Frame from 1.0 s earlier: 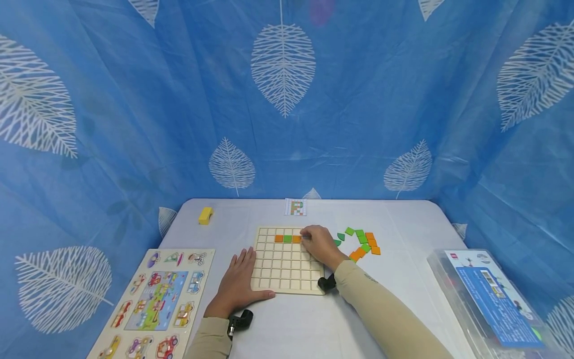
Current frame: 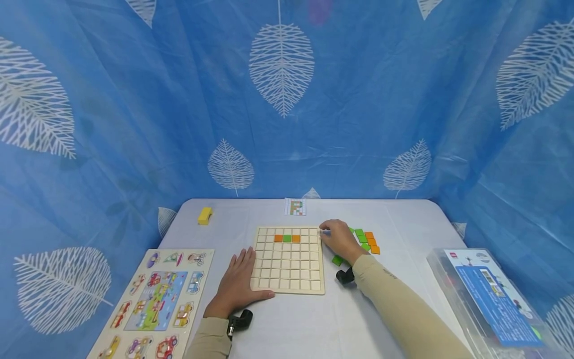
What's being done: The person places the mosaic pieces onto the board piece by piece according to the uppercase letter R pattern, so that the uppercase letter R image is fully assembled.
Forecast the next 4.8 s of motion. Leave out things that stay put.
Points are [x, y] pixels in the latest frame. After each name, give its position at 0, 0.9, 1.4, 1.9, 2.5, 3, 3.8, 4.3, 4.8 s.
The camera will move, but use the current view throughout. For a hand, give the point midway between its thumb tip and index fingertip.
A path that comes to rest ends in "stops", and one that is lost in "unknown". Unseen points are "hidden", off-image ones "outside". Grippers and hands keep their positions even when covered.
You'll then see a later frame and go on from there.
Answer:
right hand: [321, 232] [333, 232] [338, 233] [341, 234] [341, 236] [339, 238] [341, 233] [339, 232] [335, 232]

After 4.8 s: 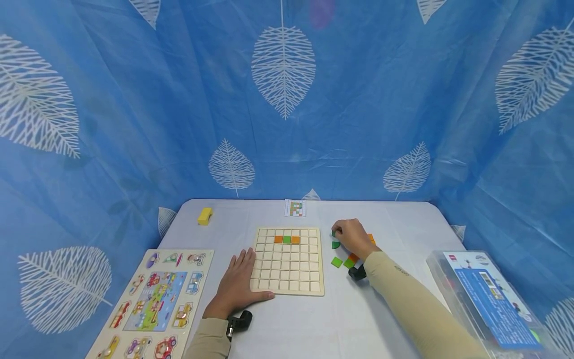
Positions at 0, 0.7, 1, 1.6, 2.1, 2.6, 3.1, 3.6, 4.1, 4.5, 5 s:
dark green quarter-circle tile: [335, 234] [328, 235] [326, 236] [319, 237] [316, 238] [308, 239] stops
right hand: [335, 233] [330, 234] [327, 234] [321, 235] [317, 236] [310, 237] stops

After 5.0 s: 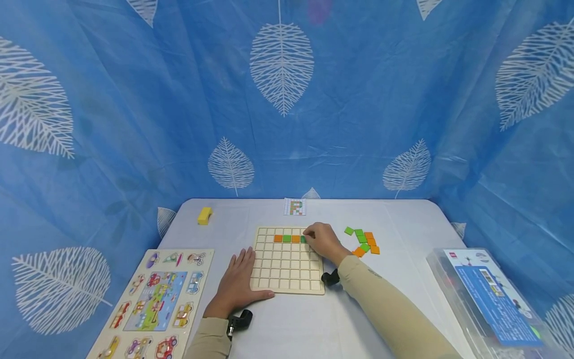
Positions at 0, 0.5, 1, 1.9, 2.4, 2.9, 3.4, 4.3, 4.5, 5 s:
right hand: [305, 237] [307, 236] [311, 233] [327, 227] [334, 226] [341, 226] [346, 225] [348, 229] stops

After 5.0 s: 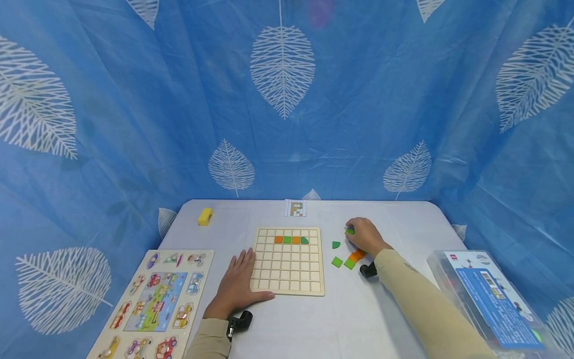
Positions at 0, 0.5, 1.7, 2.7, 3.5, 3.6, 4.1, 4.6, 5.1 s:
light green square tile: [350, 230] [349, 231] [345, 231] [339, 235] [335, 238] [334, 239] [330, 241] [322, 243] [317, 246]
right hand: [349, 231] [348, 232] [342, 232] [337, 235] [335, 238] [334, 239] [330, 240] [322, 243] [316, 246]

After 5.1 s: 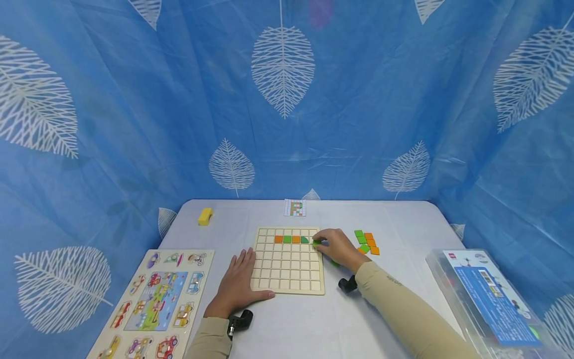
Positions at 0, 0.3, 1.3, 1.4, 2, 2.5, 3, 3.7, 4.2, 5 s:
light green square tile: [317, 245] [312, 245] [305, 247] stops
right hand: [316, 245] [312, 246] [304, 248] [304, 249] [304, 249] [305, 248] [307, 245] [316, 242] [323, 239] [332, 238]

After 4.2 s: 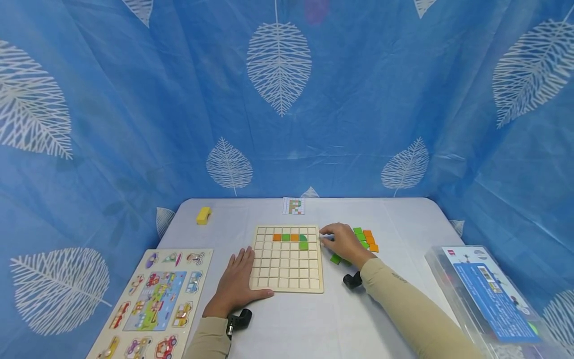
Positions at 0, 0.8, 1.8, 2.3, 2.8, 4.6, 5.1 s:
dark green quarter-circle tile: [335, 242] [335, 242] [334, 241] [334, 242] [334, 241] [328, 243] [324, 245]
right hand: [321, 238] [331, 237] [335, 240] [334, 242] [334, 243] [327, 242] [322, 244]

